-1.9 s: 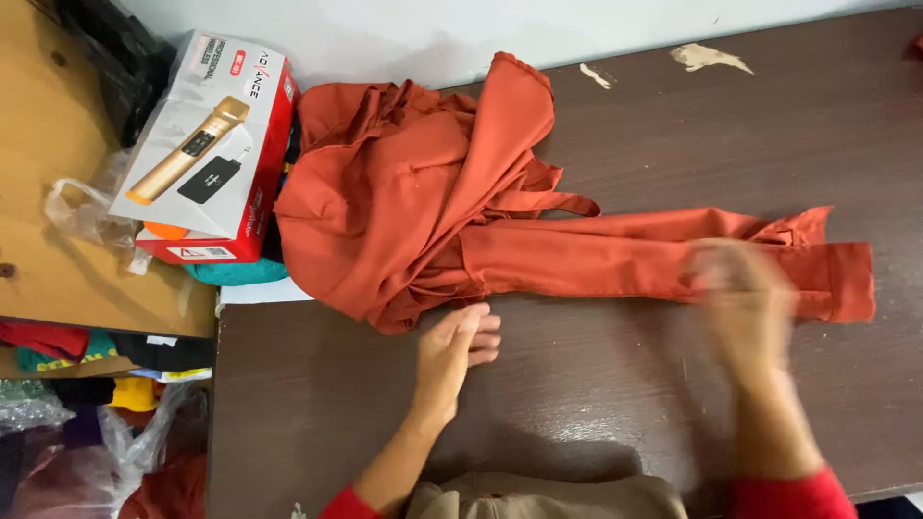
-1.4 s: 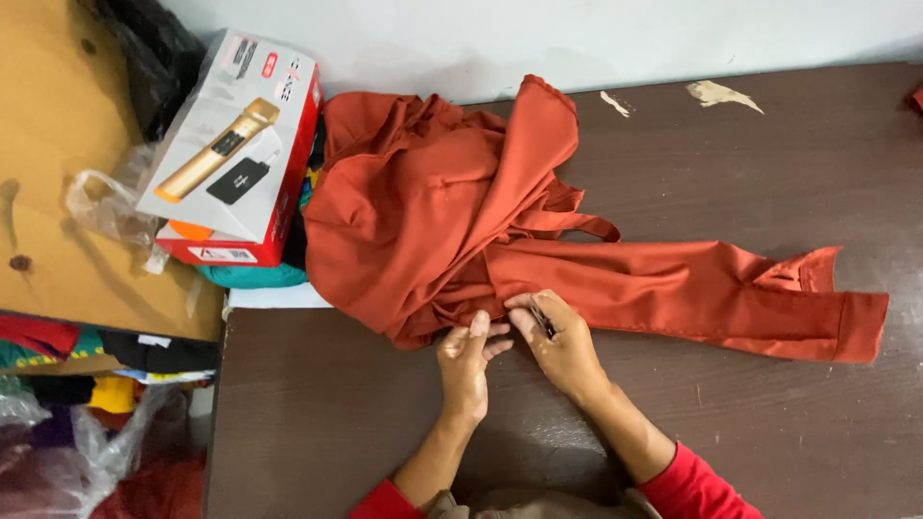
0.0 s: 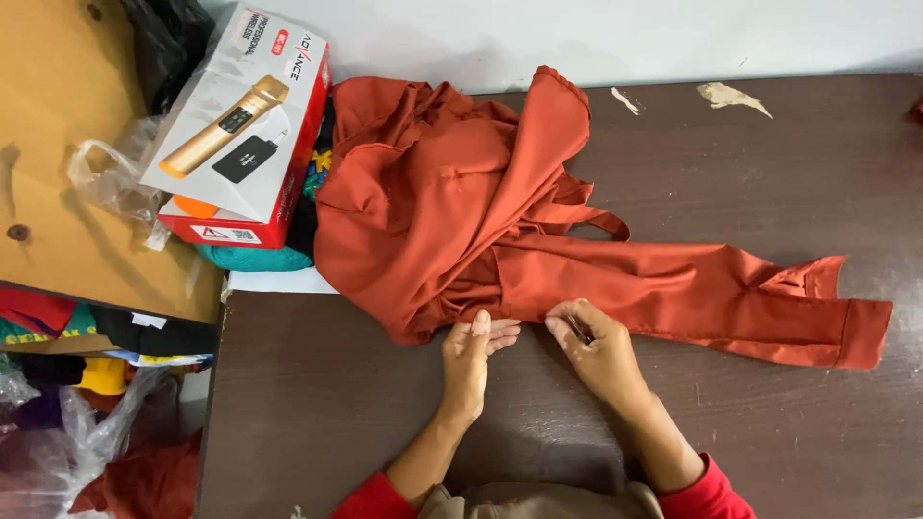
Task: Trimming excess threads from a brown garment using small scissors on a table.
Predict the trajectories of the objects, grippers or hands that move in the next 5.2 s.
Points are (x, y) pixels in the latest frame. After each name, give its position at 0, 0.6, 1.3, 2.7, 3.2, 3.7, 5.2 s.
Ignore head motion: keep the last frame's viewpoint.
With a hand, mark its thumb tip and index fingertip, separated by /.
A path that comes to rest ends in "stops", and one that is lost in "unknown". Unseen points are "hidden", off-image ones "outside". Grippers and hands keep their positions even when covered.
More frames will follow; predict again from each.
rust-brown garment: (476, 216) (481, 216) (466, 246) (529, 190) (644, 141) (554, 146) (560, 174)
small thread scissors: (580, 329) (524, 380) (646, 240) hidden hidden hidden (643, 300)
left hand: (482, 313)/(497, 326) (483, 315)/(500, 330) (422, 312)/(409, 291) (271, 19)/outside outside (560, 330)/(546, 270) (602, 303)/(617, 288)
right hand: (544, 323)/(544, 314) (519, 398)/(527, 393) (622, 242)/(618, 206) (800, 323)/(785, 319) unknown

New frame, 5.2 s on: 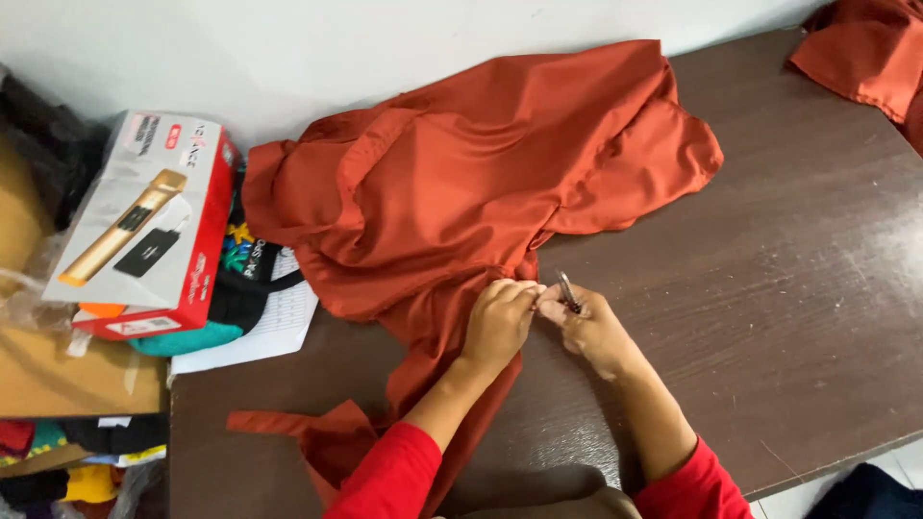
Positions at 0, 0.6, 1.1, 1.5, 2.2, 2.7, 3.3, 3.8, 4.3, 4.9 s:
rust-brown garment: (469, 195) (471, 206) (472, 202) (477, 201) (464, 209) (465, 211) (499, 180) (521, 176) stops
small thread scissors: (568, 294) (532, 348) (525, 339) (525, 334) (674, 318) hidden hidden (633, 136) (644, 158) (656, 183)
left hand: (534, 306)/(542, 289) (482, 302)/(486, 309) (487, 305)/(491, 312) (491, 317)/(515, 319) (442, 384)/(455, 365) (344, 412)/(354, 401) (357, 282)/(352, 252) (354, 237)/(348, 239) (349, 250)/(338, 247) (448, 277)/(390, 232)
right hand: (541, 306)/(537, 305) (518, 312)/(505, 340) (512, 308)/(503, 340) (506, 327)/(511, 324) (631, 318)/(608, 323) (478, 398)/(482, 407) (724, 240)/(714, 219) (629, 153)/(616, 141) (726, 290)/(725, 303) (651, 197)/(658, 158)

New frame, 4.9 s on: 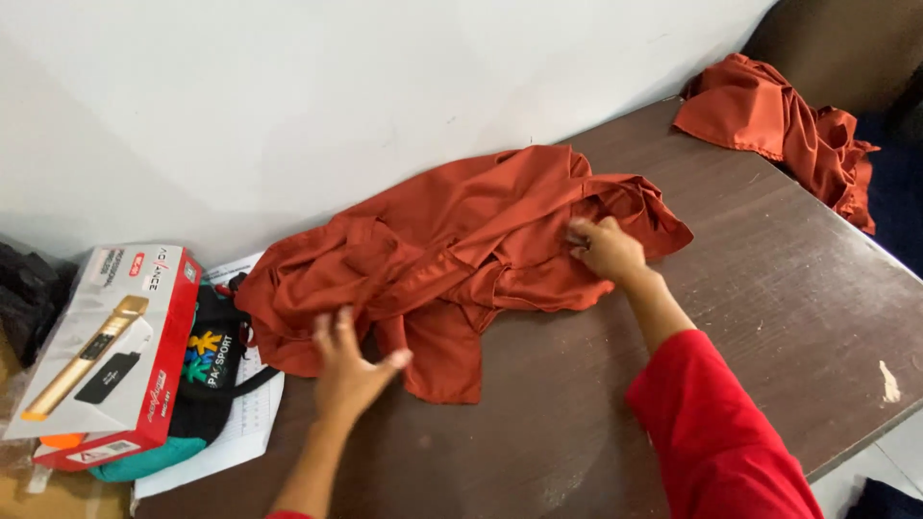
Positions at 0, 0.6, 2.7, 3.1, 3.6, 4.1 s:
rust-brown garment: (454, 252) (323, 208) (528, 132) (472, 292) (478, 291) (471, 285)
small thread scissors: (577, 239) (643, 174) hidden hidden (606, 320) (612, 369)
left hand: (400, 353)/(342, 319) (51, 120)/(46, 106) outside (207, 404)/(204, 378) (371, 436)/(362, 393) (291, 377)/(292, 361)
right hand: (575, 252)/(573, 218) (606, 183)/(595, 186) (419, 402)/(417, 396) (600, 478)/(587, 463) (602, 324)/(610, 294) (591, 383)/(599, 336)

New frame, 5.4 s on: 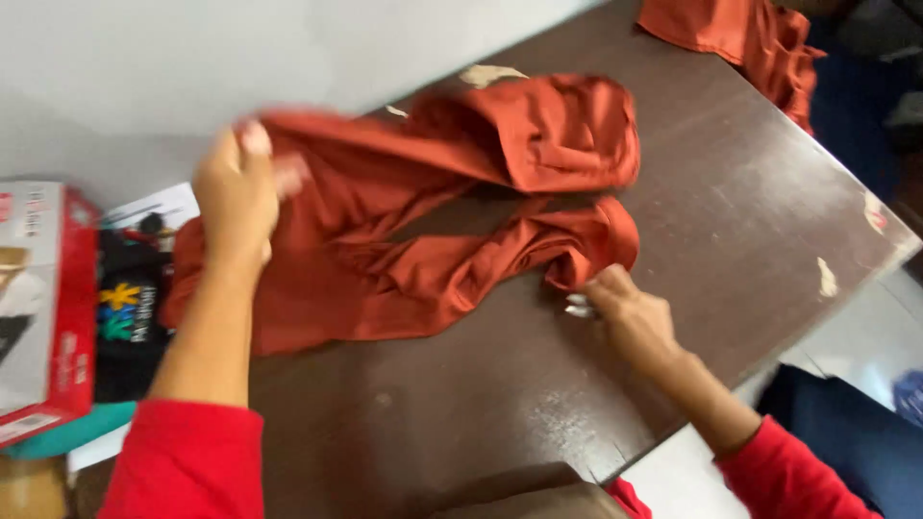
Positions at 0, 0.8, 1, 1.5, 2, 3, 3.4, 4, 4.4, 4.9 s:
rust-brown garment: (389, 216) (381, 186) (350, 182) (352, 189) (342, 196) (325, 201) (311, 211) (304, 220) (310, 223) (316, 212)
small thread scissors: (581, 306) (724, 377) (541, 423) (482, 271) (490, 286) (460, 392) (468, 411) (476, 431) (468, 407) (403, 355)
left hand: (247, 129)/(270, 151) (324, 262)/(325, 244) (266, 271)/(268, 266) (358, 404)/(368, 371) (398, 425)/(397, 396) (413, 397)/(430, 382) (403, 397)/(415, 381) (391, 395)/(395, 398) (415, 406)/(410, 419) (353, 322)/(349, 324)
right hand: (590, 314)/(577, 294) (685, 341)/(683, 349) (504, 437)/(486, 427) (482, 284)/(483, 268) (480, 292)/(479, 268) (443, 400)/(454, 404) (446, 419)/(456, 436) (449, 437)/(460, 443) (445, 419)/(451, 403) (381, 362)/(372, 356)

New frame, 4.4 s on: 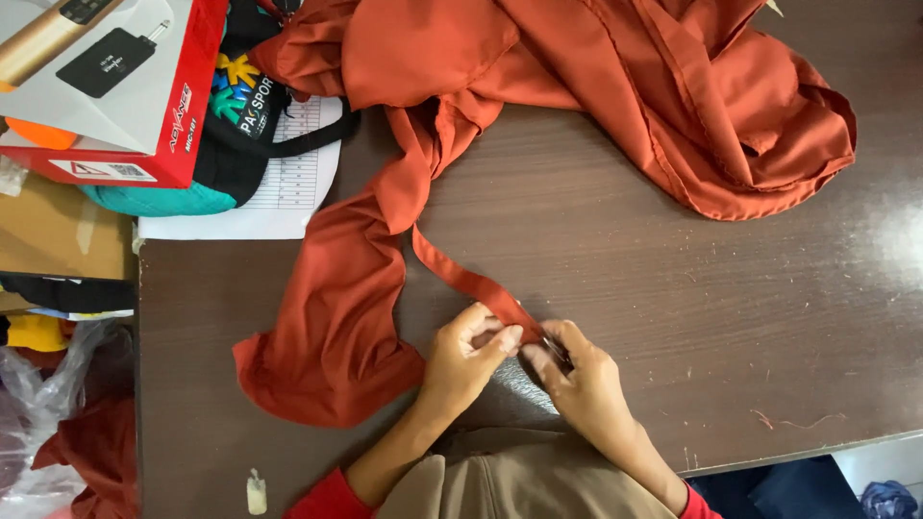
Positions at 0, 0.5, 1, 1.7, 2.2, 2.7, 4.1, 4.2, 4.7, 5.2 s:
rust-brown garment: (483, 79) (489, 66) (491, 57) (498, 53) (496, 52) (506, 39) (495, 47) (485, 49) (485, 47) (473, 50)
small thread scissors: (557, 353) (525, 275) (515, 260) (520, 244) (534, 246) (559, 240) (535, 248) (495, 284) (776, 320) (518, 296)
left hand: (518, 333)/(507, 343) (472, 214)/(464, 214) (476, 215)/(473, 214) (493, 230)/(494, 221) (488, 225)/(485, 216) (493, 229)/(504, 207) (468, 215)/(468, 205) (449, 205)/(452, 197) (431, 198)/(441, 189) (422, 198)/(431, 188)
right hand: (528, 354)/(538, 341) (496, 272)/(491, 262) (513, 270)/(512, 251) (517, 257)/(524, 240) (516, 253)/(527, 241) (528, 244)/(529, 251) (528, 240)/(523, 239) (506, 268)/(487, 238) (779, 343)/(777, 295) (536, 300)/(501, 255)

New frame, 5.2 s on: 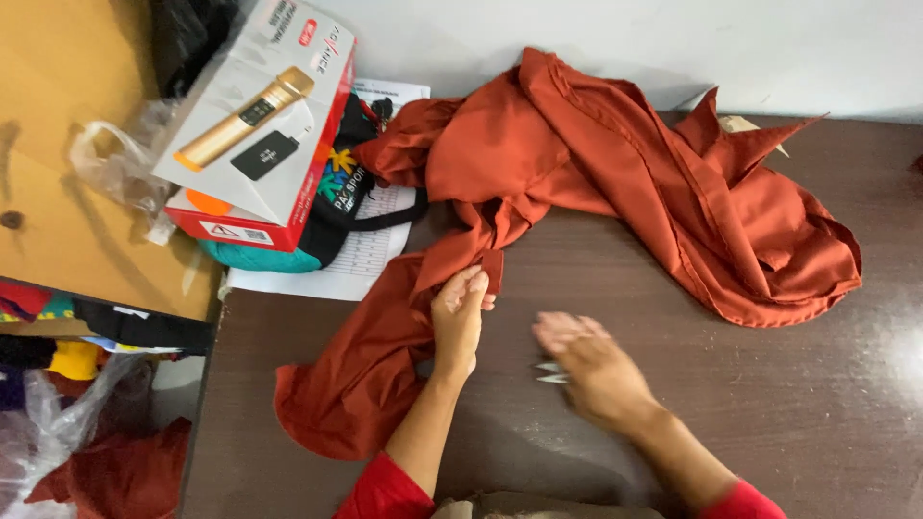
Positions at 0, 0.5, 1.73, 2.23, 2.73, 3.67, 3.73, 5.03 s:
rust-brown garment: (541, 166) (544, 163) (556, 167) (553, 166) (553, 166) (558, 170) (552, 168) (558, 177)
small thread scissors: (554, 373) hidden (573, 317) (619, 410) (573, 394) (483, 361) (492, 384) (543, 405)
left hand: (481, 275)/(486, 267) (515, 286)/(512, 277) (514, 289)/(519, 275) (450, 356)/(461, 340) (385, 483)/(398, 475) (448, 321)/(451, 290) (448, 319)/(451, 290) (452, 318)/(437, 286)

